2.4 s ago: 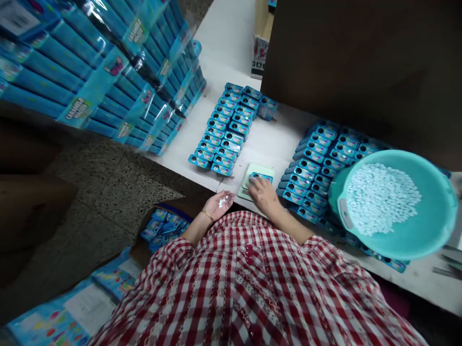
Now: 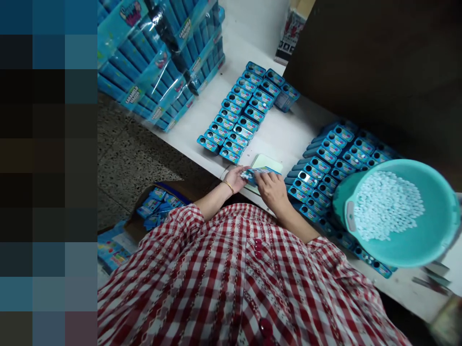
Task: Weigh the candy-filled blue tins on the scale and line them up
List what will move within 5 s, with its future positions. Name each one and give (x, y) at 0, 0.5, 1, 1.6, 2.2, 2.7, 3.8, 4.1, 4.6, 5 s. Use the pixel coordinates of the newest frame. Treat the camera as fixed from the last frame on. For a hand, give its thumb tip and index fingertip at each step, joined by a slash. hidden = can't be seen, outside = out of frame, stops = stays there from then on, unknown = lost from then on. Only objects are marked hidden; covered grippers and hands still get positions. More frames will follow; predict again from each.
blue candy tin: (258, 174) (266, 171) (269, 172) (269, 172) (282, 115) (284, 106) stops
blue candy tin: hidden hidden hidden hidden hidden hidden (280, 188) (270, 174) stops
handful of white candies: (244, 175) (236, 176) (229, 193) (230, 196) (220, 188) (222, 181) (233, 189) stops
left hand: (243, 166)/(249, 165) (236, 169)/(241, 166) (231, 186)/(239, 181) (230, 187)/(235, 188) (219, 182)/(223, 180) (224, 177)/(228, 173) (234, 182)/(240, 181) stops
right hand: (259, 184)/(254, 173) (270, 176)/(271, 168) (234, 195)/(230, 191) unknown

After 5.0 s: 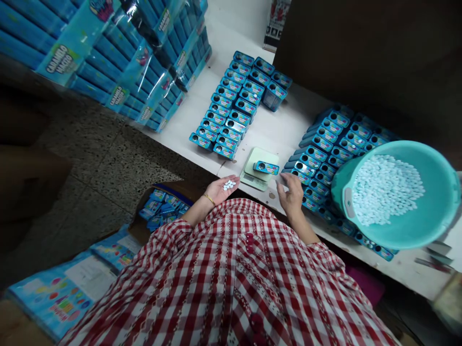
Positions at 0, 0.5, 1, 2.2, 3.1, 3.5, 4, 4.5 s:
handful of white candies: (229, 185) (243, 185) (246, 175) (244, 181) (238, 195) (242, 185) hidden hidden
left hand: (230, 179)/(235, 176) (244, 175)/(250, 174) (251, 169)/(255, 166) (243, 175)/(251, 173) (239, 186)/(246, 186) (241, 178)/(248, 177) (228, 180)/(229, 172) (247, 171)/(244, 167)
right hand: (277, 182)/(275, 174) (246, 186)/(243, 180) (263, 167)/(260, 167) (259, 175)/(254, 172) (241, 196)/(237, 195) (268, 172)/(262, 169) (290, 176)/(285, 174) (275, 177)/(276, 166)

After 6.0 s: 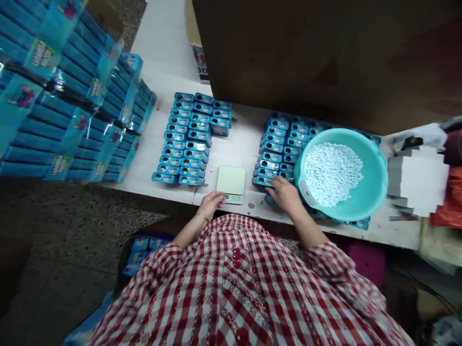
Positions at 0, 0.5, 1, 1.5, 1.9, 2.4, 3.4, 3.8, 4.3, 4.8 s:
blue candy tin: (271, 200) (238, 184) (233, 179) stops
handful of white candies: hidden hidden hidden hidden hidden hidden hidden (213, 202) (195, 209) (199, 207)
left hand: (226, 196)/(224, 194) (215, 199)/(214, 198) (198, 200)/(197, 198) (207, 193)/(206, 189) (227, 183)/(233, 179) (224, 191)/(226, 189) (236, 194)/(235, 195) (213, 195)/(217, 192) (196, 204)/(198, 198) (201, 205)/(203, 196)
right hand: (272, 185)/(270, 181) (243, 188)/(240, 187) (255, 180)/(252, 174) (253, 182)/(249, 177) (317, 175)/(320, 168) (305, 183)/(302, 175) (235, 203)/(231, 204) (230, 182)/(224, 180) (253, 178)/(248, 178) (241, 181)/(238, 179)

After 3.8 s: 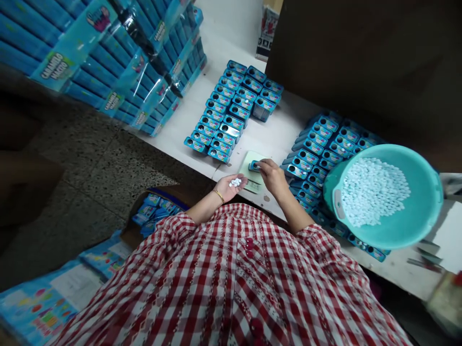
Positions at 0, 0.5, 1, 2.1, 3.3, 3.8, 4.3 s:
handful of white candies: (235, 183) (216, 184) (222, 183) (237, 193) (221, 183) (227, 182) (233, 180)
left hand: (237, 176)/(242, 174) (219, 180)/(222, 175) (224, 182)/(228, 174) (240, 192)/(248, 181) (224, 183)/(229, 172) (238, 194)/(245, 182) (239, 181)/(244, 171)
right hand: (259, 168)/(253, 165) (285, 171)/(279, 170) (271, 171)/(267, 168) (242, 194)/(235, 189) (277, 171)/(272, 169) (240, 194)/(236, 192) (258, 168)/(256, 167)

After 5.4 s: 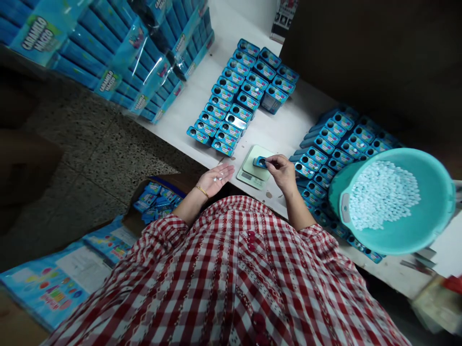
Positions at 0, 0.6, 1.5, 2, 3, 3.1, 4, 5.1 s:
blue candy tin: (263, 162) (263, 162) (271, 127) (269, 108) stops
handful of white candies: (218, 179) (219, 178) (220, 174) (220, 175) (223, 181) (223, 179) (244, 169) hidden
left hand: (223, 177)/(228, 163) (224, 177)/(228, 162) (226, 169)/(228, 167) (225, 171)/(228, 167) (227, 175)/(231, 172) (227, 174)/(231, 171) (249, 174)/(253, 169) (258, 164)/(263, 165)
right hand: (267, 163)/(266, 161) (278, 164)/(277, 161) (273, 132)/(274, 123) (296, 167)/(296, 162) (286, 176)/(283, 172) (286, 178)/(284, 173) (266, 179)/(263, 172) (281, 177)/(277, 175)

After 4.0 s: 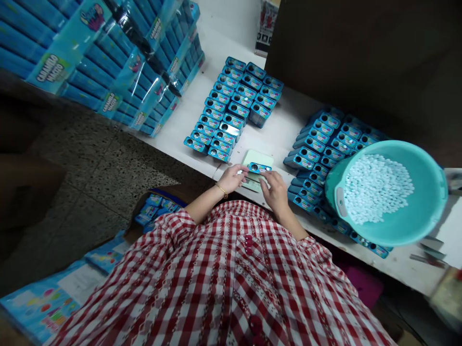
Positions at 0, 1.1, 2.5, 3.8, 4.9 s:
blue candy tin: (259, 168) (259, 168) (259, 168) (259, 168) (259, 140)
handful of white candies: hidden hidden hidden (242, 183) (211, 185)
left hand: (245, 176)/(248, 172) (253, 167)/(258, 167) (236, 175)/(236, 175) (245, 175)/(249, 176) (214, 180)/(213, 175)
right hand: (261, 179)/(258, 173) (276, 177)/(272, 176) (337, 189)/(338, 191) (254, 173)/(249, 171) (262, 146)/(262, 137)

